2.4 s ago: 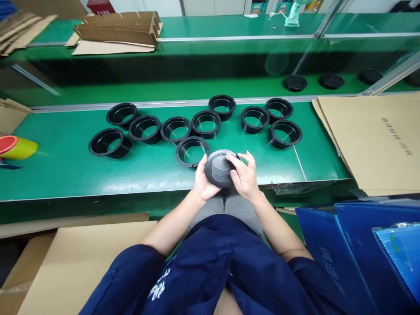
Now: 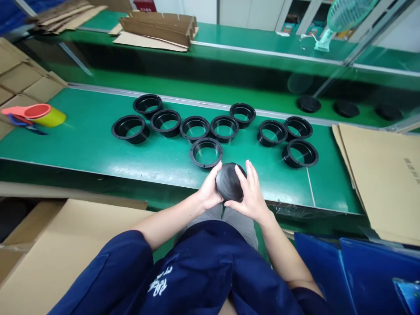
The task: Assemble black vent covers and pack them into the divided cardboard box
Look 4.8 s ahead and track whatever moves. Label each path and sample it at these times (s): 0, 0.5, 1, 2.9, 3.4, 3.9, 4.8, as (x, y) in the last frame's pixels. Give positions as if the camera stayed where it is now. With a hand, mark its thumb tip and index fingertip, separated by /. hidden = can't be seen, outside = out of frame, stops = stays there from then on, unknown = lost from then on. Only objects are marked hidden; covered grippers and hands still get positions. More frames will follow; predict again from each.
black round vent cover: (230, 182) (209, 153) (211, 161) hidden hidden hidden outside
black round vent cover: (308, 104) (308, 104) (308, 104) (308, 104) (293, 97) (239, 101) (209, 180)
left hand: (223, 163)/(238, 171) (181, 167)/(184, 172) (177, 174)/(180, 175) unknown
right hand: (223, 204)/(232, 170) (190, 168)/(200, 140) (185, 167)/(187, 145) (181, 156)/(181, 159) (300, 87)/(300, 92) (254, 96)/(256, 97) (228, 174)/(215, 168)

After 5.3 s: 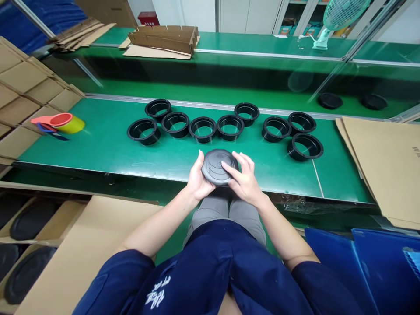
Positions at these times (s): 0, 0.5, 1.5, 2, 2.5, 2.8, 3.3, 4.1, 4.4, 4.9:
black round vent cover: (219, 167) (226, 162) (188, 164) (201, 165) (11, 286) outside (44, 236) hidden hidden hidden
black flanged plastic ring: (203, 129) (203, 129) (213, 168) (223, 167) (128, 222) (65, 224) hidden hidden hidden hidden
left hand: (203, 152)/(224, 155) (196, 131)/(191, 135) (183, 171)/(186, 167) (196, 168)/(197, 162) (129, 247)/(112, 203) (68, 233)/(20, 219) (90, 217)/(79, 209) (116, 189)/(86, 174) (227, 186)/(241, 178) (231, 190)/(245, 183)
right hand: (231, 181)/(224, 163) (220, 179)/(227, 151) (199, 163)/(197, 141) (225, 156)/(227, 149) (190, 188)/(189, 175) (205, 173)/(207, 169) (207, 178)/(210, 171) (194, 160)/(194, 163) (276, 74)/(271, 75) (361, 191)/(380, 192)

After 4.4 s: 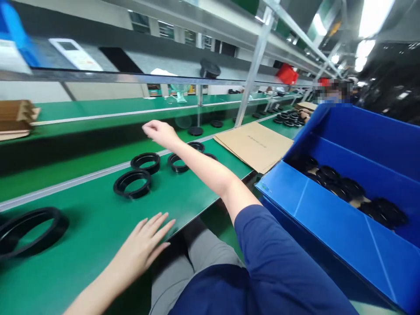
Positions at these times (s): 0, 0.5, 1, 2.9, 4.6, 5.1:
printed flat cardboard sheet: (255, 144) (255, 144) (255, 144) (255, 144) (207, 183) (101, 271)
right hand: (148, 133)/(146, 134) (247, 169)/(252, 164) (246, 166)/(254, 164) unknown

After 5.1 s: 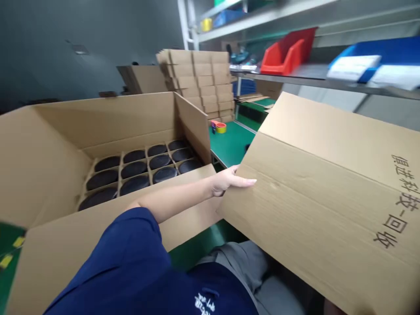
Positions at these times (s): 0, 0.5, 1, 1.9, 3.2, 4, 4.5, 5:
printed flat cardboard sheet: (335, 201) (127, 126) (76, 132) (140, 175) (148, 171) stops
large open cardboard box: (125, 166) (125, 166) (125, 166) (125, 166) (86, 207) (60, 222) (75, 214) (83, 203)
left hand: (256, 185)/(261, 175) outside outside (136, 194)/(135, 183) (143, 190)/(146, 195) (143, 191)/(146, 196) (147, 191)/(147, 197) (144, 193)/(144, 200)

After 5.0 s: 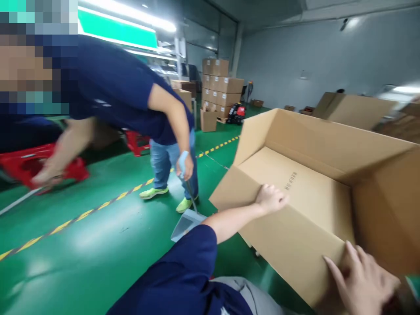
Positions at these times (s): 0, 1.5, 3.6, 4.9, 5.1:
large open cardboard box: (308, 192) hidden (307, 168) (285, 179) (284, 179)

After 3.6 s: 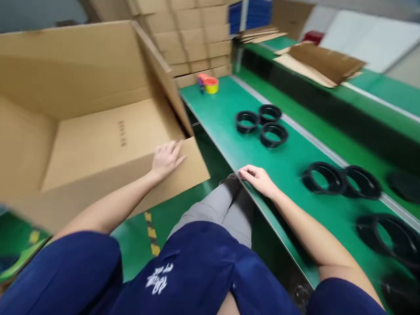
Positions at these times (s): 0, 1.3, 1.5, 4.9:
large open cardboard box: (102, 127) (105, 156) (107, 157) (27, 99)
right hand: (241, 175)/(239, 179) (226, 183)/(230, 175) (227, 182)/(231, 175) unknown

